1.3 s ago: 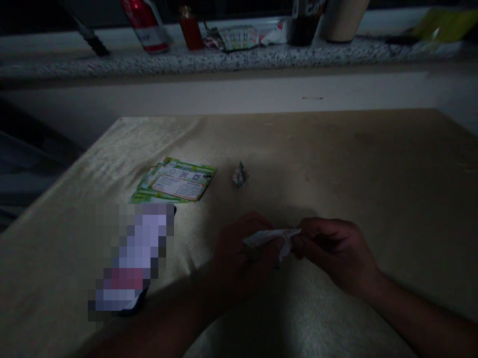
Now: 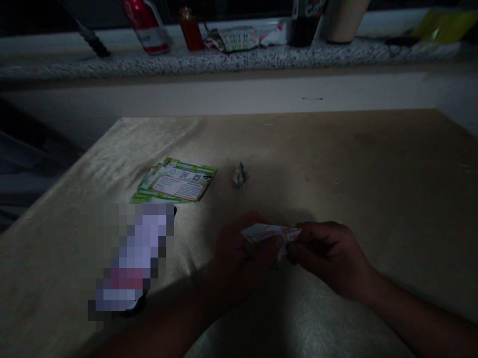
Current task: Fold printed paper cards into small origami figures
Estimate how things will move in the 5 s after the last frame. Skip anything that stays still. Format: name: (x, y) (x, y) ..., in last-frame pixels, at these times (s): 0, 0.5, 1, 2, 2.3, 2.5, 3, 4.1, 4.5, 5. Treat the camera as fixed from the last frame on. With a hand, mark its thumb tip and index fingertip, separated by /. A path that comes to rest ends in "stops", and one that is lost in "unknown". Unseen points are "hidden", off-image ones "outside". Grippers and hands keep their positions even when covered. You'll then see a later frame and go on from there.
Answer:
partly folded printed paper card: (273, 239) (272, 237) (270, 235) (267, 232) (267, 232) (267, 231) (270, 233) (292, 261) (289, 260) (290, 265)
left hand: (281, 241)/(277, 243) (280, 237)/(277, 240) (277, 236)/(275, 241) (274, 231)/(278, 232) (275, 233)/(276, 234) (276, 231)/(279, 232) (280, 233)/(279, 232) (288, 244)/(287, 245) (288, 241)/(284, 243) (292, 251)/(288, 251)
right hand: (284, 255)/(294, 261) (282, 256)/(292, 264) (283, 253)/(291, 268) (281, 277)/(288, 279) (283, 262)/(294, 275) (283, 265)/(293, 276) (292, 240)/(297, 246) (292, 242)/(295, 252) (293, 242)/(293, 250) (294, 248)/(293, 249)

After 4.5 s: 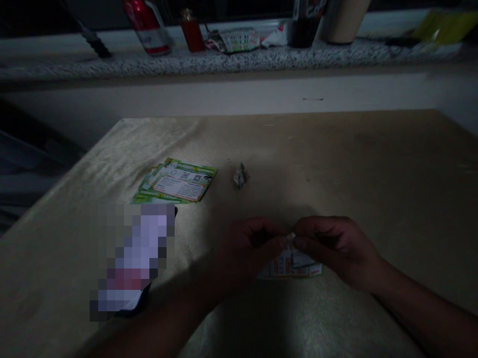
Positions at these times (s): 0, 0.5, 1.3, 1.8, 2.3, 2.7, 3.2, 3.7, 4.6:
partly folded printed paper card: (290, 261) (291, 266) (293, 255) (290, 261) (288, 269) (282, 265) (271, 248) (291, 240) (285, 240)
left hand: (289, 242)/(285, 244) (293, 251)/(289, 252) (288, 248)/(286, 249) (288, 250)/(282, 252) (292, 246)/(284, 252) (286, 236)/(280, 240) (268, 213)/(263, 221) (286, 246)/(287, 245) (269, 226)/(273, 228)
right hand: (294, 242)/(294, 251) (295, 248)/(294, 250) (295, 247)/(295, 252) (296, 253)/(296, 258) (296, 253)/(298, 259) (303, 267)/(305, 274) (318, 260)/(318, 273) (297, 245)/(295, 247) (307, 227)/(305, 223)

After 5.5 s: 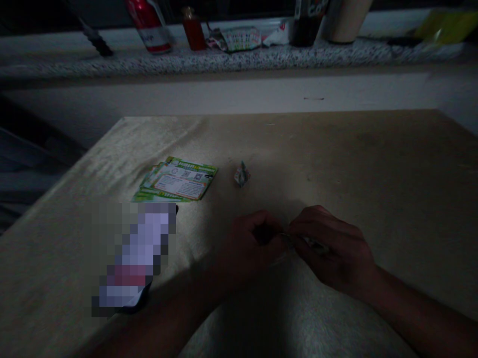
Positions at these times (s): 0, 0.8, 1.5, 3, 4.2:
partly folded printed paper card: (299, 241) (287, 227) (286, 240) (274, 245) (273, 232)
left hand: (288, 240)/(281, 241) (258, 220)/(261, 218) (281, 228)/(280, 222) (280, 219)/(273, 228) (268, 212)/(267, 215)
right hand: (292, 241)/(286, 237) (306, 222)/(302, 222) (288, 229)/(284, 223) (298, 261)/(301, 269) (297, 228)/(300, 236)

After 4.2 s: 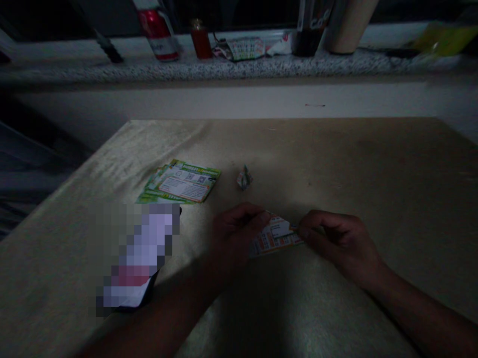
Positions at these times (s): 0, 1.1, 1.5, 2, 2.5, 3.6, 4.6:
partly folded printed paper card: (275, 235) (290, 255) (288, 245) (290, 248) (286, 246) stops
left hand: (270, 215)/(270, 219) (290, 244)/(285, 227) (275, 232)/(271, 223) (277, 263)/(287, 241) (277, 261)/(280, 254) (268, 249)/(268, 251) (272, 240)/(267, 246)
right hand: (299, 231)/(301, 240) (291, 234)/(296, 246) (299, 223)/(300, 232) (292, 227)/(289, 226) (300, 268)/(284, 247) (301, 247)/(293, 246) (301, 241)/(303, 248)

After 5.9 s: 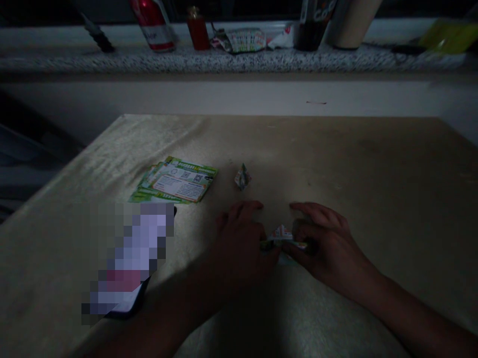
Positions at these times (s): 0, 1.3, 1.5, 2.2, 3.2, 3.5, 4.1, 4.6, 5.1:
left hand: (275, 248)/(265, 248) (255, 248)/(264, 243) (257, 250)/(265, 244) (273, 248)/(273, 236) (272, 249)/(276, 243) (274, 250)/(276, 243) (276, 249)/(275, 242) (277, 247)/(274, 242) (253, 248)/(256, 247)
right hand: (290, 245)/(299, 249) (311, 247)/(305, 239) (311, 248)/(304, 239) (290, 244)/(294, 237) (296, 244)/(297, 239) (299, 245)/(299, 239) (308, 245)/(308, 239) stops

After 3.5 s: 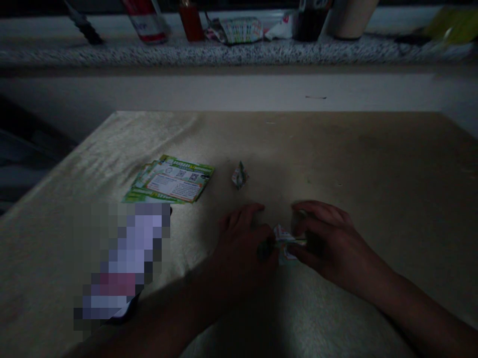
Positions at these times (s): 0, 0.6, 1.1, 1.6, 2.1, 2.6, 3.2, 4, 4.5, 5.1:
partly folded printed paper card: (285, 245) (286, 247) (286, 248) (282, 247) (283, 246) (282, 243) (286, 237) (280, 242) (276, 236) (276, 241)
left hand: (273, 250)/(275, 242) (274, 249)/(274, 242) (276, 247)/(273, 242) (251, 248)/(254, 247) (250, 247)/(261, 239) (263, 249)/(266, 245) (265, 239)/(267, 243) (271, 260)/(272, 262) (272, 253)/(273, 257) (262, 251)/(269, 250)
right hand: (298, 244)/(299, 239) (307, 244)/(308, 238) (306, 243)/(307, 237) (306, 244)/(308, 238) (310, 247)/(303, 240) (305, 245)/(302, 248) (310, 233)/(308, 238) (293, 255)/(282, 253) (284, 254)/(279, 254) (284, 255)/(278, 255)

